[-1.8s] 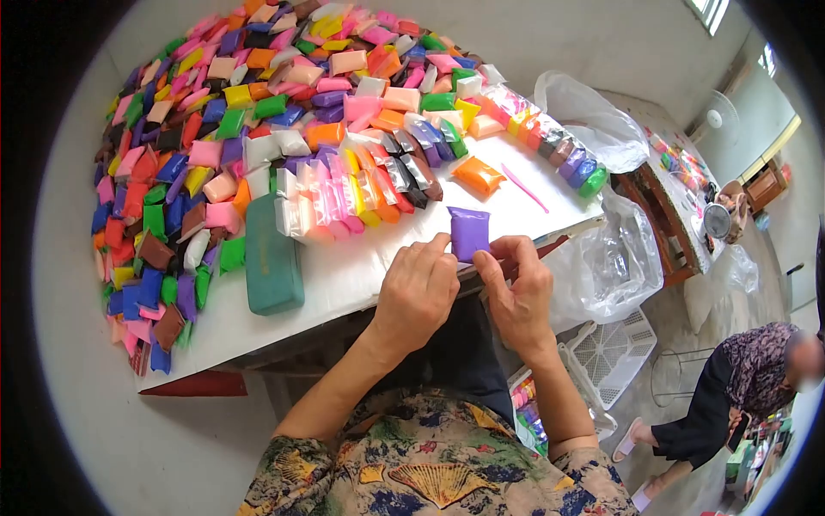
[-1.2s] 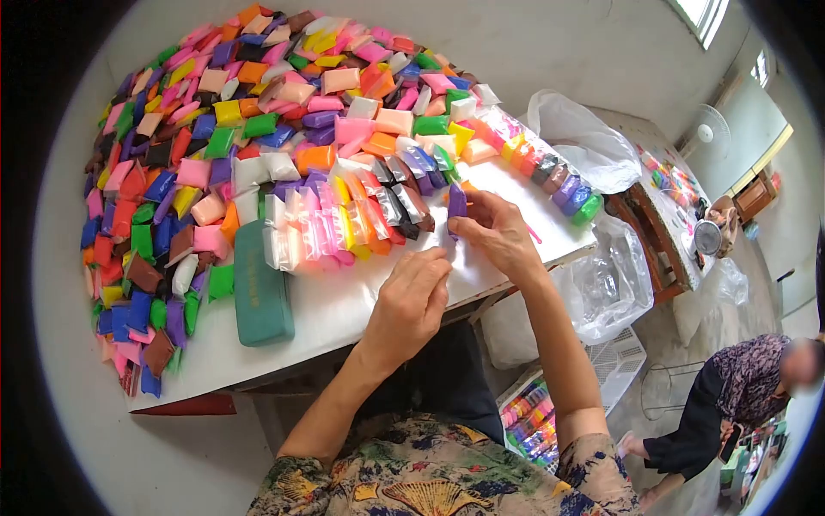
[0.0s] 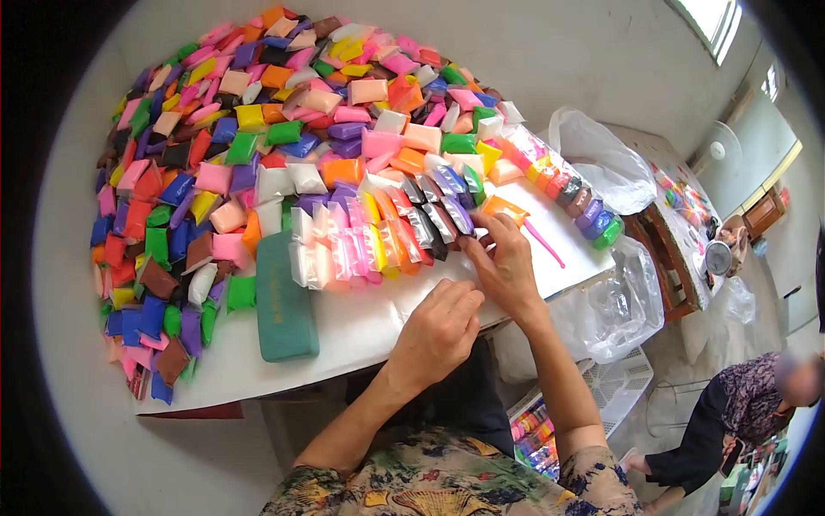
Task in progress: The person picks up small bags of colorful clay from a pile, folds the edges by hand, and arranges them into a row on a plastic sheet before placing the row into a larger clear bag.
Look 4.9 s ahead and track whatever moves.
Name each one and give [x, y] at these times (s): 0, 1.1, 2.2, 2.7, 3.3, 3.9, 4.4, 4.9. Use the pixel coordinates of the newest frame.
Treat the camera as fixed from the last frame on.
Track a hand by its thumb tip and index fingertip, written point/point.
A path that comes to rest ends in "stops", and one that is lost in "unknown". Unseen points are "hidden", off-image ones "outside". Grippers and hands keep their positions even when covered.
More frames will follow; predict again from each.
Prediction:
blue clay packet: [224, 130] [224, 130] [224, 130] [224, 130] [224, 130] [224, 130] [224, 130] [237, 100]
left hand: [472, 318]/[478, 299] [328, 175]/[339, 152] [321, 147]/[323, 143] [318, 149]/[319, 147] [347, 132]/[330, 127] [319, 146]/[317, 147] [216, 130]/[208, 136] [236, 112]/[221, 109]
right hand: [463, 240]/[471, 219] [479, 258]/[484, 258] stops

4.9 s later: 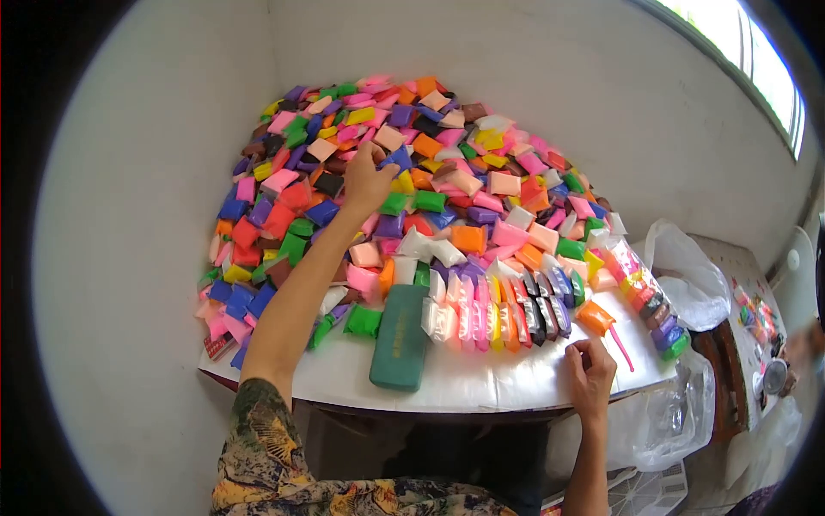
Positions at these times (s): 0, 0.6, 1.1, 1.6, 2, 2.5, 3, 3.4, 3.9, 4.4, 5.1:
blue clay packet: [398, 160] [579, 378] [564, 375] [552, 379] [565, 379] [568, 383] [567, 379] [564, 379] [571, 393] [603, 370] [573, 312]
left hand: [395, 170]/[381, 161] [576, 384]/[573, 362] [555, 383]/[557, 362] [539, 385]/[542, 373] [542, 385]/[545, 380] [542, 390]/[548, 384] [544, 390]/[547, 386] [540, 397]/[545, 392] [546, 411]/[547, 404] [570, 406]/[579, 395] [551, 398]/[562, 385]
right hand: [572, 348]/[574, 351] [603, 371]/[597, 369] [587, 367]/[594, 348] [550, 394]/[561, 363] [556, 408]/[582, 386] [564, 410]/[577, 402] [569, 401]/[576, 402] [570, 405]/[578, 406] [561, 422]/[579, 411] [584, 384]/[590, 370] [580, 333]/[584, 314]

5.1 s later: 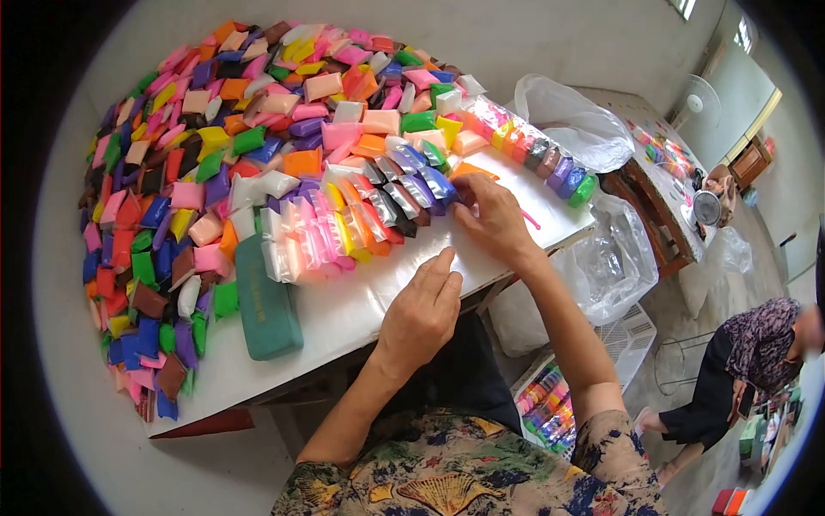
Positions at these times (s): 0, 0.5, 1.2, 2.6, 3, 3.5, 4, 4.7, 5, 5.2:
orange clay packet: [472, 173] [469, 179] [459, 137] [301, 150] stops
green clay packet: [419, 121] [419, 121] [419, 121] [417, 110] [483, 218] [464, 254] [452, 257] [473, 258] stops
right hand: [456, 207]/[455, 185] [469, 205]/[479, 181] [469, 154]/[481, 137] [419, 124]/[429, 107] [469, 214]/[501, 203] [463, 271]/[483, 226] [452, 281]/[455, 240] [487, 281]/[498, 274] stops

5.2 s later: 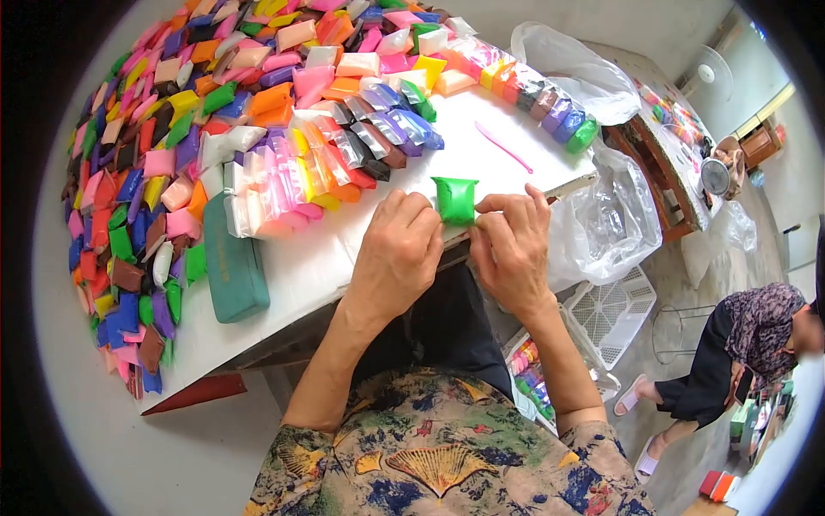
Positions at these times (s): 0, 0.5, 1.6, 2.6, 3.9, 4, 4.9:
green clay packet: [455, 200] [453, 200] [461, 202] [466, 221] [463, 226] [466, 224] [471, 210]
left hand: [436, 227]/[434, 224] [430, 225]/[432, 210] [441, 211]/[447, 192] [465, 227]/[459, 211] [465, 235]/[453, 223] [465, 230]/[453, 221] [457, 220]/[454, 203]
right hand: [474, 230]/[481, 219] [472, 233]/[471, 209] [475, 223]/[469, 187] [470, 236]/[472, 217] [475, 216]/[478, 218] [480, 212]/[480, 215] [462, 226]/[471, 209]

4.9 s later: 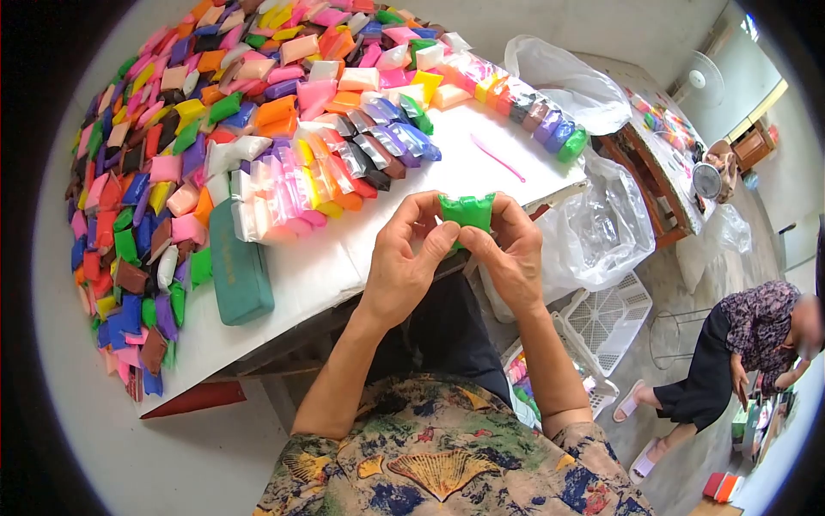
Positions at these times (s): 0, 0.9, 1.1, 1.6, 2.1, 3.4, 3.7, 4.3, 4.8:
green clay packet: [467, 215] [464, 226] [472, 225] [456, 227] [453, 226] [438, 208] [447, 208] [442, 201] [430, 215]
left hand: [454, 225]/[450, 210] [451, 221]/[452, 219] [454, 223]/[456, 218] [447, 222]/[448, 219] [442, 225]/[443, 212] [428, 234]/[428, 212] [429, 236]/[423, 223] [425, 239]/[425, 234] [423, 244]/[422, 232]
right hand: [458, 231]/[467, 215] [461, 237]/[464, 222] [466, 233]/[467, 224] [449, 236]/[451, 229] [447, 235]/[451, 223] [447, 237]/[441, 194] [461, 248]/[481, 223] [460, 227]/[467, 225] [441, 242]/[437, 199]

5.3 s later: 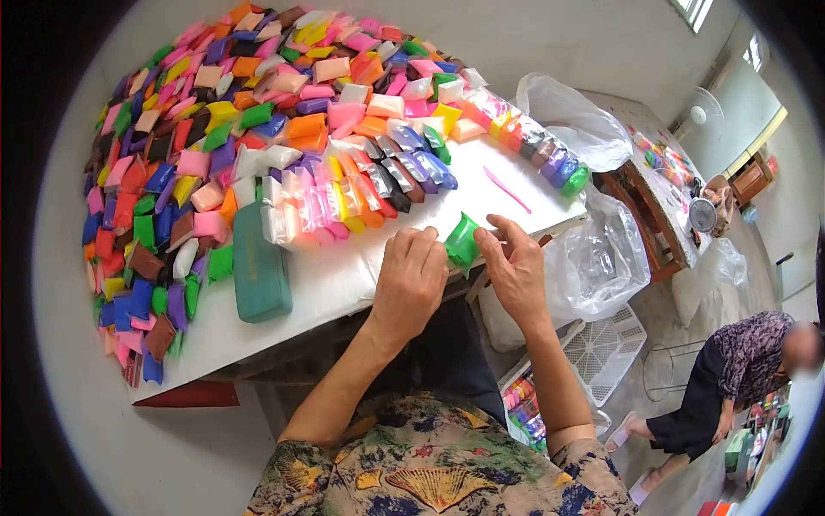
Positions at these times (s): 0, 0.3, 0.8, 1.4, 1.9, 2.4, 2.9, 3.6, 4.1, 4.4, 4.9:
green clay packet: [463, 243] [485, 203] [453, 156] [452, 163] stops
left hand: [435, 262]/[441, 248] [433, 244]/[433, 223] [429, 249]/[426, 239] [431, 249]/[427, 239] [414, 226]/[409, 224] [413, 260]/[403, 224] unknown
right hand: [476, 233]/[492, 216] [483, 203]/[498, 186] [453, 169]/[462, 146] [446, 189]/[465, 157] [442, 193]/[466, 156] [502, 256]/[514, 231] [495, 310]/[493, 304] [524, 307]/[524, 299] [595, 265]/[605, 261] [576, 254]/[588, 255] [650, 265]/[644, 263]

